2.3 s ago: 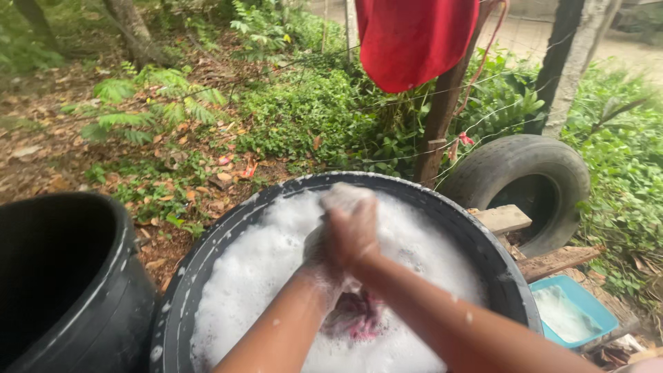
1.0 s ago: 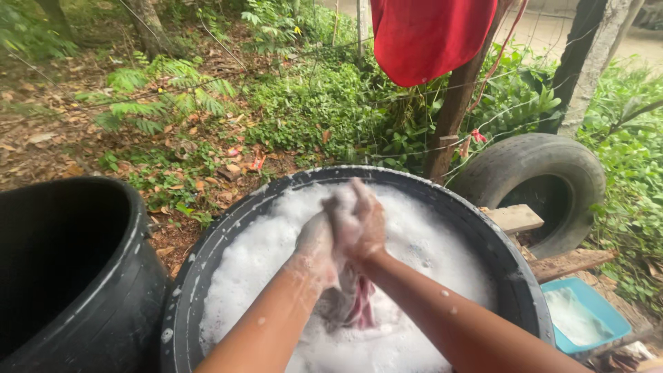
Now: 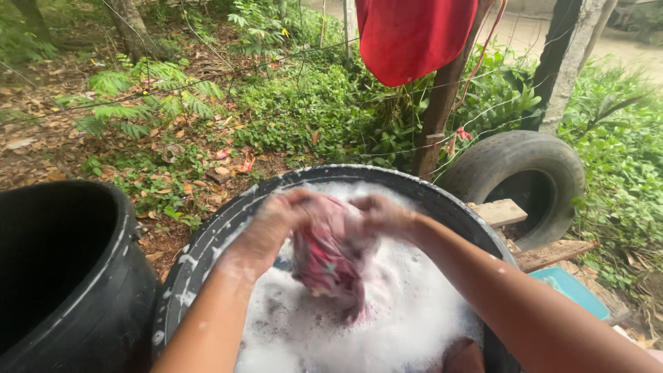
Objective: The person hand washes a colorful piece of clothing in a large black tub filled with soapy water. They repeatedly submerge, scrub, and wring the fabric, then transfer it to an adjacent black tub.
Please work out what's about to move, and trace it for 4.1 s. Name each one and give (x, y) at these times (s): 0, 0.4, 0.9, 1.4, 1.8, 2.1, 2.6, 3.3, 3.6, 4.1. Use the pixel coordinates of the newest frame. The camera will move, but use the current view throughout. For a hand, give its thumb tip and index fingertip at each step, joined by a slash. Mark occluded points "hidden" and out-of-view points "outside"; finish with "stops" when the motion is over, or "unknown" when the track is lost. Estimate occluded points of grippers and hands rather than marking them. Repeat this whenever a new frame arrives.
pink patterned garment: (331, 249) (327, 252) (347, 257) (331, 223) (317, 237) (343, 245) (347, 238) (329, 256) (344, 259) (307, 261)
left hand: (324, 209)/(327, 197) (308, 192)/(339, 187) (333, 188)/(357, 211) (273, 150)/(311, 162) (293, 215)/(282, 199) (340, 199)/(344, 196) (344, 192)/(360, 196) (270, 201)/(264, 210) (306, 209)/(292, 188) (275, 190)/(281, 196)
right hand: (346, 238)/(348, 222) (303, 193)/(301, 179) (344, 179)/(369, 171) (394, 189)/(379, 199) (365, 189)/(363, 191) (331, 195)/(332, 193) (334, 183)/(342, 172) (371, 232)/(372, 234) (357, 211)/(353, 210) (330, 242)/(329, 243)

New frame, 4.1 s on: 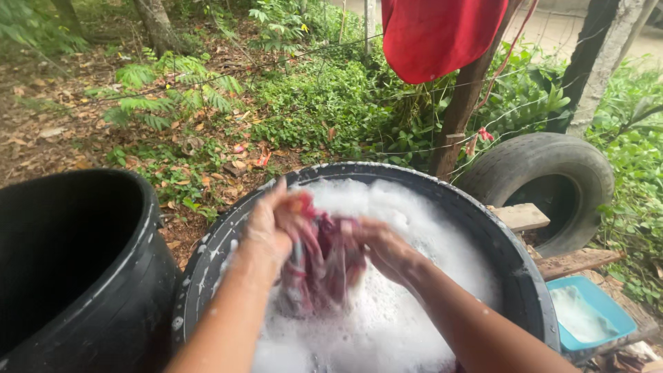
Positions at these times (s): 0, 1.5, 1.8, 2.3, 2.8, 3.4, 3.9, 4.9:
pink patterned garment: (319, 257) (322, 227) (359, 249) (333, 275) (339, 215) (337, 255) (341, 198) (320, 238)
left hand: (289, 185)/(295, 192) (288, 196)/(307, 207) (340, 184)/(353, 189) (345, 321)/(351, 316) (318, 149)/(326, 159) (348, 199)/(329, 208) (287, 108)/(336, 130) (275, 175)/(281, 183)
right hand: (343, 238)/(341, 239) (307, 196)/(309, 183) (357, 193)/(358, 181) (364, 279)/(368, 271) (357, 241)/(352, 233) (309, 199)/(336, 191) (347, 220)/(339, 212) (333, 229)/(330, 219)

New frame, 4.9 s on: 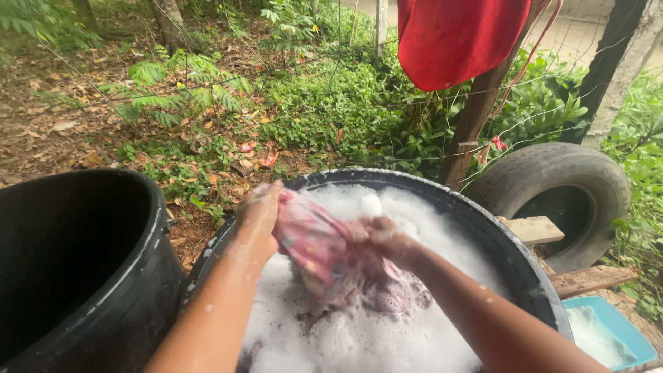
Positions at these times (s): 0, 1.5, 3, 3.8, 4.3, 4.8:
pink patterned garment: (329, 252) (362, 282) (366, 267) (346, 251) (337, 219) (333, 261)
left hand: (285, 186)/(292, 194) (343, 216)/(354, 220) (358, 232)/(360, 233) (356, 194)/(375, 203) (278, 136)/(345, 171) (228, 234)/(254, 238)
right hand: (344, 244)/(340, 233) (340, 249)/(356, 228) (351, 194)/(352, 180) (328, 229)/(344, 194) (363, 267)/(361, 265) (415, 215)/(404, 211)

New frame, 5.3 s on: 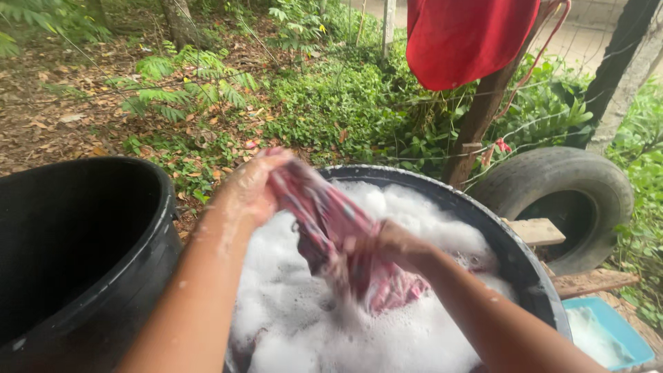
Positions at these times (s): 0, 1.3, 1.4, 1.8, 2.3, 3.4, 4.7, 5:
pink patterned garment: (337, 230) (357, 243) (363, 231) (324, 230) (356, 252) (347, 247) (349, 235) (359, 245)
left hand: (289, 150)/(288, 150) (378, 252)/(343, 203) (365, 254)/(360, 257) (277, 153)/(279, 169) (345, 195)/(345, 203) (350, 216)/(351, 216) (357, 178)/(353, 179) (337, 183)/(347, 178)
right hand: (343, 246)/(349, 249) (361, 144)/(353, 147) (361, 125)/(355, 127) (342, 248)/(348, 242) (369, 208)/(368, 201) (355, 250)/(360, 237) (357, 249)/(355, 232) (354, 200)/(359, 188)

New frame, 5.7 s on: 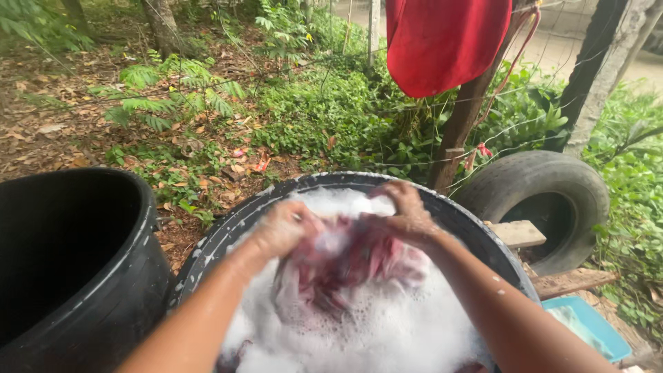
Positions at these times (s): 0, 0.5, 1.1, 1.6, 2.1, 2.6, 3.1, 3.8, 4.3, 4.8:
pink patterned garment: (347, 257) (381, 238) (340, 208) (349, 251) (356, 267) (341, 235) (325, 270) (300, 255) (354, 226) (348, 256)
left hand: (327, 224)/(319, 223) (351, 281)/(352, 262) (343, 181)/(362, 184) (358, 206)/(362, 193) (343, 246)/(353, 243) (334, 188)/(354, 202) (292, 202)/(288, 200) (334, 299)/(330, 296) (306, 170)/(316, 165) (294, 198)/(297, 207)
right hand: (360, 209)/(364, 202) (395, 156)/(400, 160) (343, 220)/(346, 202) (373, 184)/(357, 203) (359, 248)/(350, 206) (325, 197)/(322, 203) (359, 233)/(369, 231) (353, 287)/(357, 290) (370, 193)/(371, 195) (416, 217)/(408, 219)

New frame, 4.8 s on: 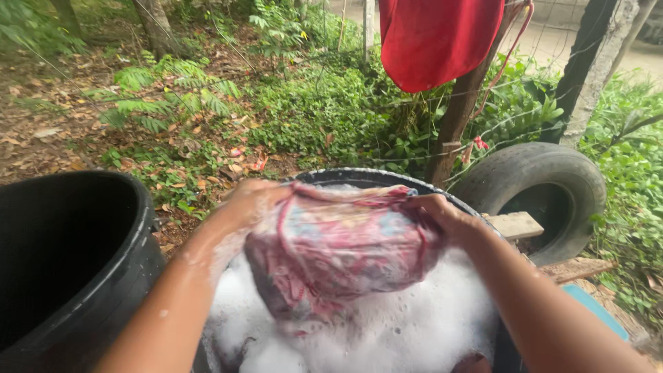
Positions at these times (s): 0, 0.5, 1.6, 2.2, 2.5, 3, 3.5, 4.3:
pink patterned garment: (340, 247) (326, 271) (350, 217) (354, 271) (349, 246) (336, 193) (322, 202) (331, 203)
left hand: (285, 191)/(289, 199) (340, 301)/(315, 270) (328, 193)/(335, 183) (336, 299)/(332, 292) (339, 225)/(334, 221) (326, 146)/(340, 150) (294, 218)/(304, 201) (298, 227)/(338, 213)
right hand: (407, 208)/(399, 210) (359, 291)/(367, 280) (381, 205)/(374, 202) (362, 312)/(365, 293) (352, 275)/(338, 231) (314, 240)/(329, 209) (352, 164)/(343, 161) (362, 169)/(358, 157)

